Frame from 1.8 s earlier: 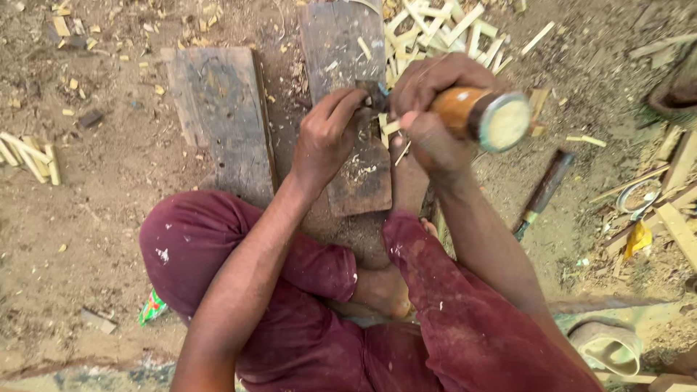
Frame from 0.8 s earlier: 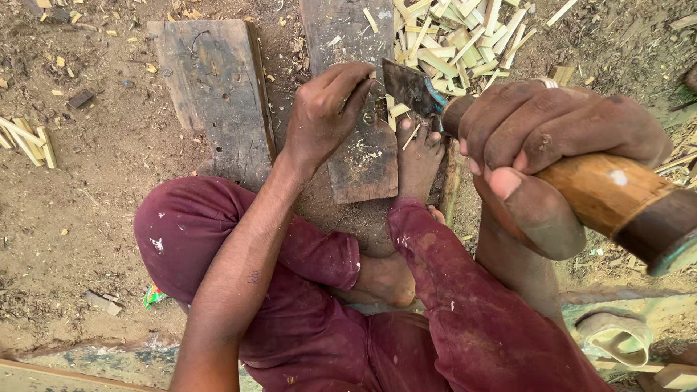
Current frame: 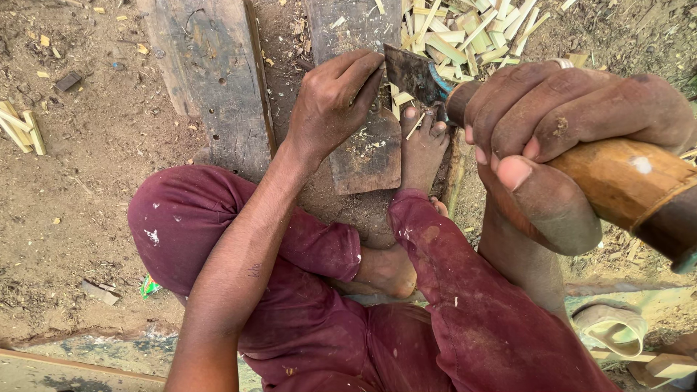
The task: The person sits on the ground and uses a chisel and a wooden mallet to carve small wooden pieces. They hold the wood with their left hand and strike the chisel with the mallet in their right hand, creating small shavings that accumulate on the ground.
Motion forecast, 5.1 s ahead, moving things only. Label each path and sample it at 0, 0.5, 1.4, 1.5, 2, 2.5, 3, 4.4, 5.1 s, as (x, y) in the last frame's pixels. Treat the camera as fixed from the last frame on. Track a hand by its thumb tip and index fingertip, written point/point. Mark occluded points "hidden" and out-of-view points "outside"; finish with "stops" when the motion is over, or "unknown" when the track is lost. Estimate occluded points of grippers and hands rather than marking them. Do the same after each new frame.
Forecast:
wide chisel with wooden handle: (544, 150) (548, 147) (527, 143) (530, 148) (521, 141) (518, 154) (507, 156) (492, 97) (481, 100)
thin pale wooden peg: (381, 60) (381, 59) (376, 56) (376, 53) (378, 47) (379, 50) (382, 59) (367, 33) (364, 352)
left hand: (379, 74)/(379, 60) (379, 72)/(379, 57) (370, 69)/(375, 55) (373, 68)/(375, 56) (372, 63)/(376, 51) (380, 62)/(379, 54) (376, 64)/(385, 57) (357, 29)/(360, 18) (350, 196)/(352, 148)
right hand: (508, 152)/(551, 143) (510, 150)/(542, 159) (487, 140)/(529, 136) (493, 161)/(528, 155) (483, 138)/(525, 123) (471, 156)/(508, 137) (467, 159)/(497, 149) (448, 99)/(473, 89) (444, 99)/(464, 93)

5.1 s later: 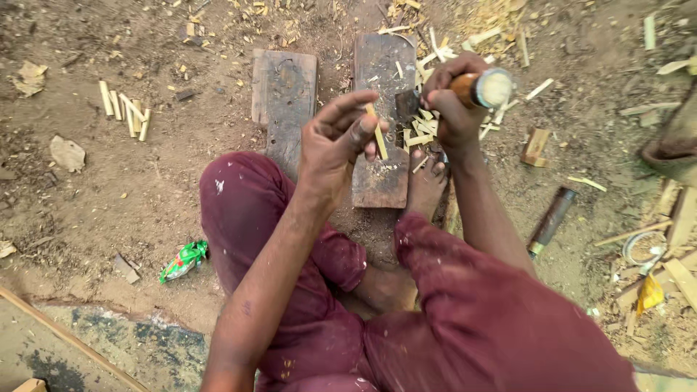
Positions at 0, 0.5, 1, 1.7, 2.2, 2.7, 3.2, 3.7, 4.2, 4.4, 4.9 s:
wide chisel with wooden handle: (457, 91) (432, 87) (423, 112) (431, 83) (435, 71) (423, 57) (386, 53) (425, 39) (469, 58) (471, 85) (432, 73)
thin pale wooden peg: (376, 131) (372, 233) (351, 238) (102, 62) (87, 66) stops
thick wooden peg with brown side: hidden hidden hidden hidden hidden hidden hidden (410, 112) (367, 60) (372, 45) (393, 76)
left hand: (367, 124)/(371, 101) (357, 239)/(363, 216) (357, 248)/(344, 234) (100, 50)/(94, 48) (389, 158)/(390, 149) (379, 166)/(384, 160) (417, 114)/(420, 103) (399, 129)/(408, 121) (368, 66)/(364, 21) (362, 48)/(365, 24) (389, 91)/(397, 67)
right hand: (434, 92)/(446, 85) (412, 91)/(417, 87) (404, 111)/(408, 107) (412, 89)/(420, 81) (416, 75)/(426, 70) (402, 64)/(406, 59) (367, 63)/(373, 54) (393, 47)/(398, 36) (443, 63)/(455, 56) (443, 85)/(458, 83) (407, 72)/(417, 63)

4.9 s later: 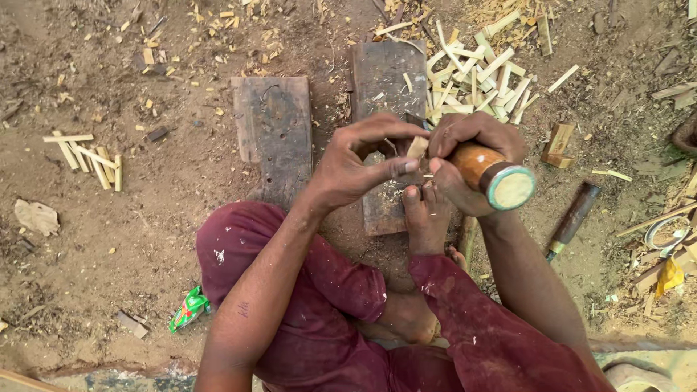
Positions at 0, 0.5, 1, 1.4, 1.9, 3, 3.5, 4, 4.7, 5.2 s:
wide chisel with wooden handle: (466, 160) (488, 160) (495, 152) (536, 172) (530, 191) (511, 181) (510, 176) (513, 172) (512, 203) (492, 180)
thick wooden peg with brown side: (416, 150) (400, 137) (392, 117) (400, 123) (404, 134) (400, 134) (400, 133) (401, 133) stops
left hand: (413, 169)/(420, 138) (389, 143)/(404, 116) (399, 129)/(394, 96) (399, 130)/(403, 115) (391, 139)/(398, 126) (389, 139)/(395, 129) (389, 139)/(395, 125) (385, 140)/(395, 128) (392, 128)/(399, 117) (377, 129)/(392, 115)
right hand: (435, 157)/(448, 148) (454, 160)/(473, 153) (465, 154)/(486, 148) (521, 167)/(546, 166) (518, 192)/(542, 189) (493, 178)/(520, 172) (493, 172)/(520, 169) (497, 167)/(521, 166) (477, 223)/(496, 212) (456, 171)/(488, 158)

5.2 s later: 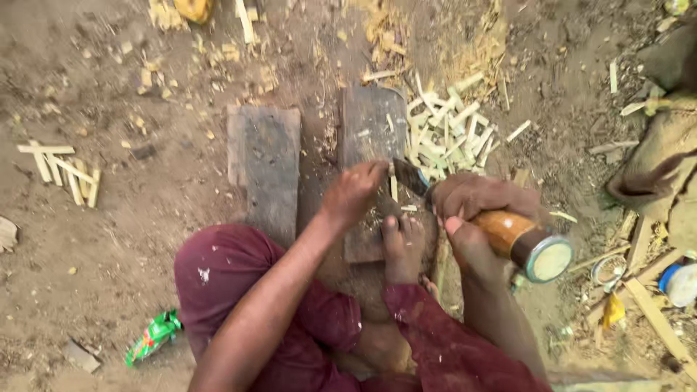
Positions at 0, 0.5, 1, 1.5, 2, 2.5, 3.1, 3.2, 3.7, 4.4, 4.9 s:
wide chisel with wooden handle: (479, 218) (483, 223) (480, 253) (454, 208) (452, 261) (446, 220) (437, 208) (456, 216) (483, 228) (516, 222) (496, 216)
thick wooden peg with brown side: (390, 168) (387, 163) (381, 171) hidden hidden hidden hidden (363, 164) (370, 157) (378, 165) (377, 164)
left hand: (365, 167)/(380, 156) (366, 172)/(377, 157) (358, 195)/(376, 168) (356, 178)/(368, 153) (349, 177)/(363, 161) (354, 184)/(365, 161) (347, 177)/(362, 163) (347, 171)/(358, 156) (354, 161)/(368, 144) (371, 172)/(375, 159) (375, 174)/(375, 160)
right hand: (449, 210)/(475, 200) (441, 229)/(455, 224) (449, 255)/(458, 248) (437, 261)/(444, 258) (424, 233)/(432, 229) (412, 252)/(421, 248) (413, 220)/(424, 216) (430, 217)/(439, 213) (461, 229)/(475, 226) (493, 222)/(509, 215) (466, 215)/(482, 213)

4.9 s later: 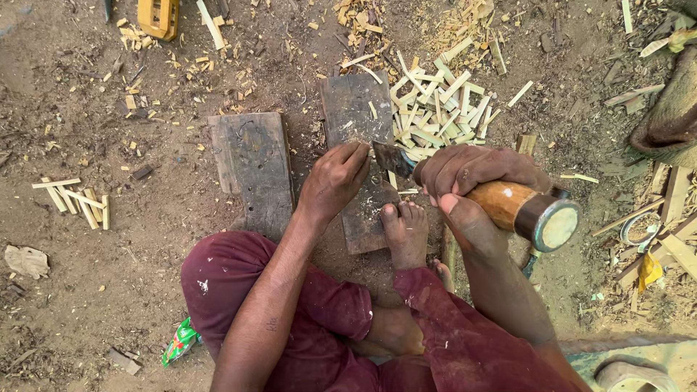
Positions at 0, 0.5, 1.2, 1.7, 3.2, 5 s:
wide chisel with wooden handle: (477, 192) (477, 202) (451, 190) (446, 159) (430, 173) (425, 168)
thick wooden peg with brown side: (369, 150) (370, 148) (371, 149) (365, 136) hidden hidden
left hand: (368, 161)/(366, 147) (362, 158)/(365, 143) (361, 157)/(368, 144) (360, 148)/(364, 138) (361, 203)/(358, 184) outside
right hand: (444, 195)/(463, 190) (445, 210)/(460, 200) (423, 192)/(442, 187) (417, 162)/(434, 153) (403, 171)/(415, 165) (420, 160)/(428, 143)

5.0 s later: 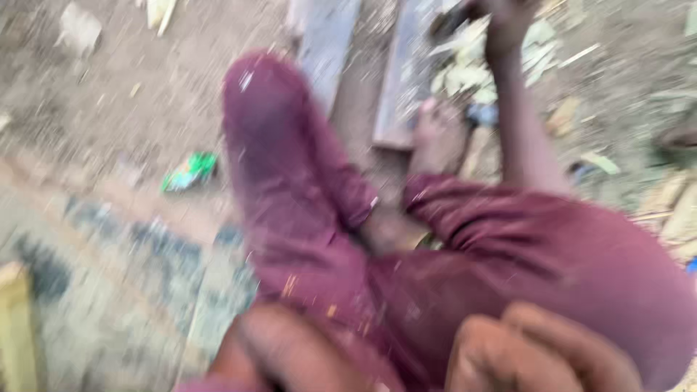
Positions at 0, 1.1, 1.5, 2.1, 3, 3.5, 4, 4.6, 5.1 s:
wide chisel with wooden handle: (463, 13) (498, 0) outside outside outside outside outside outside outside
thick wooden peg with brown side: hidden outside outside outside (412, 40) (411, 45) stops
left hand: (400, 278)/(395, 258) outside outside outside (409, 42)/(408, 34) (407, 49)/(406, 44) (408, 46)/(407, 40) (404, 53)/(406, 39) (403, 53)/(406, 41)
right hand: (460, 0)/outside (477, 6)/(490, 4) outside/(502, 1) outside/(497, 3) outside outside outside outside outside

